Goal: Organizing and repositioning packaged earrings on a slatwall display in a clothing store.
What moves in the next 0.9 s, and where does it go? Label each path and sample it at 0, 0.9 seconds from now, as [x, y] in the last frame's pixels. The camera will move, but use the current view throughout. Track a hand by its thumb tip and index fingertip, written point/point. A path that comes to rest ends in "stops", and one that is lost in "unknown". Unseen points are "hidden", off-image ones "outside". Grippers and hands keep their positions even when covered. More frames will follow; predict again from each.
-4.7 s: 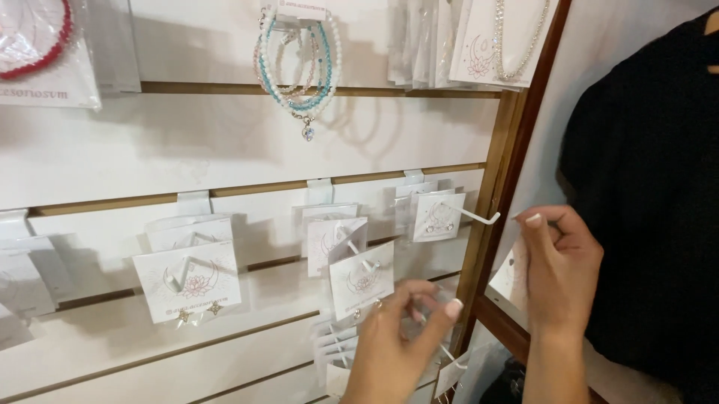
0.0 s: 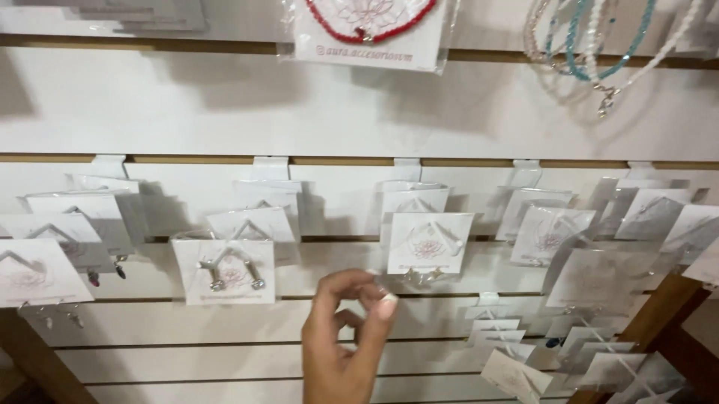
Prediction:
left hand: [385, 301]/[372, 279] [176, 331]/[184, 284]
right hand: [667, 385]/[674, 362] [280, 337]/[318, 257]

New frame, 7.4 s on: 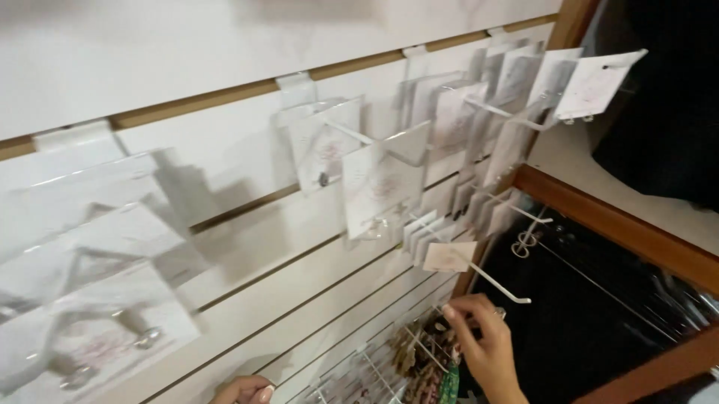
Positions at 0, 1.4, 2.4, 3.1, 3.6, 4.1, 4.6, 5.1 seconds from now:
cream earring card: [449, 256] [449, 256] [449, 256] [449, 256] [515, 319] [571, 326] [571, 298] [545, 281]
white earring card with small earrings: [436, 244] [433, 250] [480, 293] [480, 288] [503, 334] [569, 331] [568, 304] [533, 284]
white card with gold hoop earrings: [425, 236] [425, 236] [431, 241] [450, 249] [456, 254] [467, 262] [514, 296] [541, 318]
left hand: [276, 385]/[279, 380] [433, 267]/[422, 266] [422, 261]/[415, 257] [442, 268]/[434, 258] [454, 263]/[453, 255] [466, 269]/[459, 272] [513, 296]/[503, 303] [533, 320]/[532, 322]
right hand: [450, 311]/[447, 306] [460, 261]/[450, 257] [448, 246]/[443, 250] [550, 277]/[482, 270] [527, 307]/[509, 286] [567, 303]/[545, 288] [580, 279]/[569, 280] [561, 266]/[554, 270]

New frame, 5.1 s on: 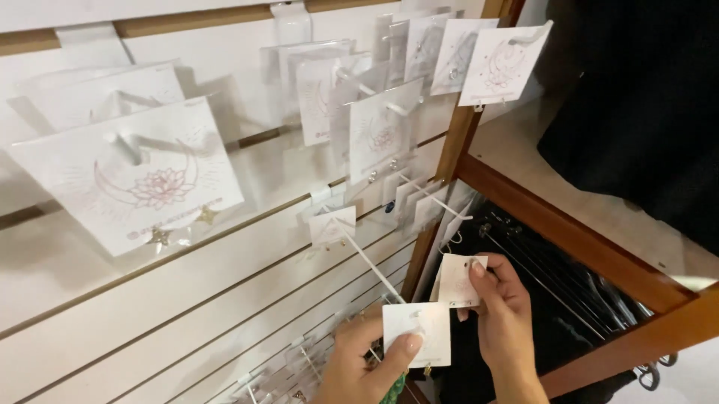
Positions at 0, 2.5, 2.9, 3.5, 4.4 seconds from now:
cream earring card: [462, 281] [420, 317] [421, 331] [433, 387] [469, 353]
white earring card with small earrings: [449, 284] [416, 326] [415, 339] [435, 396] [472, 360]
white card with gold hoop earrings: [417, 333] hidden [280, 364] [348, 336] [346, 334]
white card with small gold earrings: [333, 227] hidden [298, 363] [362, 333] [359, 329]
small white earring card: [327, 209] [426, 298] [431, 322] [431, 375] [429, 334]
right hand: [475, 266]/[470, 269] [425, 284]/[418, 289] [423, 288]/[430, 313] [425, 324]/[399, 331] [436, 293]/[443, 314]

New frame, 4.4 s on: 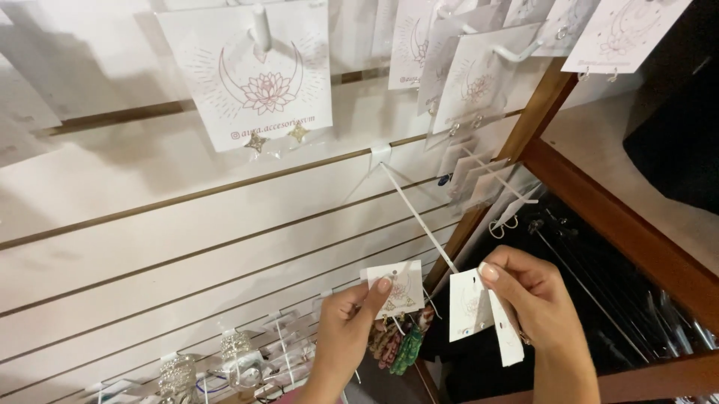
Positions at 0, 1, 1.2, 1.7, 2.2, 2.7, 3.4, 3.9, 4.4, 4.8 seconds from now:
cream earring card: [507, 331] [450, 279] [460, 346] [523, 344] [453, 275] [447, 305] [411, 289] [386, 278] [371, 277] [366, 277]
white earring card with small earrings: [508, 339] [449, 284] [460, 350] [523, 349] [452, 280] [447, 311] [408, 293] [380, 280] [357, 277] [351, 277]
white card with gold hoop earrings: [388, 286] [358, 267] [401, 282] [377, 290] [346, 283] [361, 280] [417, 284] [460, 310] [483, 301] [474, 301]
white card with small gold earrings: [395, 288] [373, 276] [417, 302] [483, 301] [421, 231] [397, 189] stops
small white earring card: [470, 304] [386, 177] stops
left hand: [386, 283]/[402, 298] [365, 280]/[357, 313] [411, 306]/[417, 297] [364, 290]/[393, 301] [353, 292]/[361, 280] [347, 273]/[353, 246] [405, 300]/[410, 306] [370, 289]/[372, 282] [354, 288]/[357, 280] [348, 286]/[354, 280]
right hand: [483, 268]/[486, 290] [444, 217]/[435, 219] [441, 291]/[435, 296] [499, 270]/[500, 296] [442, 214]/[438, 227] [439, 249]/[422, 257] [433, 254]/[421, 260] [482, 292]/[481, 292] [488, 265]/[494, 272] [476, 267]/[483, 274]

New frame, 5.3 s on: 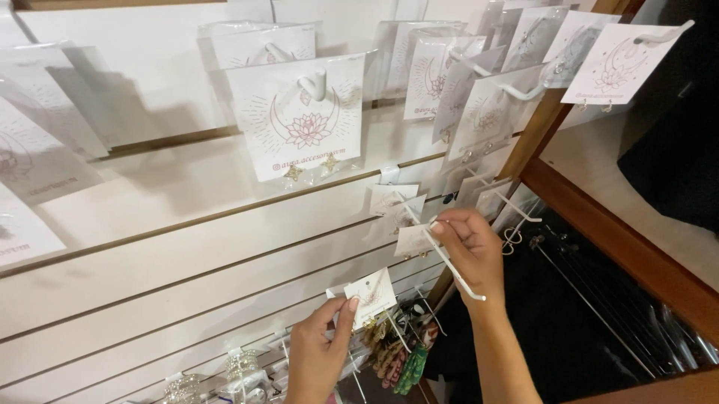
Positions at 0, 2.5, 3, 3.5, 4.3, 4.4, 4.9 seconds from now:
cream earring card: [371, 296] [481, 301] [480, 298] [479, 294] [418, 276] [422, 274] [412, 248]
white earring card with small earrings: [355, 297] hidden hidden hidden [350, 293] [354, 296] [379, 311]
white card with gold hoop earrings: [417, 239] hidden hidden hidden [399, 231] stops
right hand: [436, 226]/[439, 221] [509, 291]/[510, 298] unknown

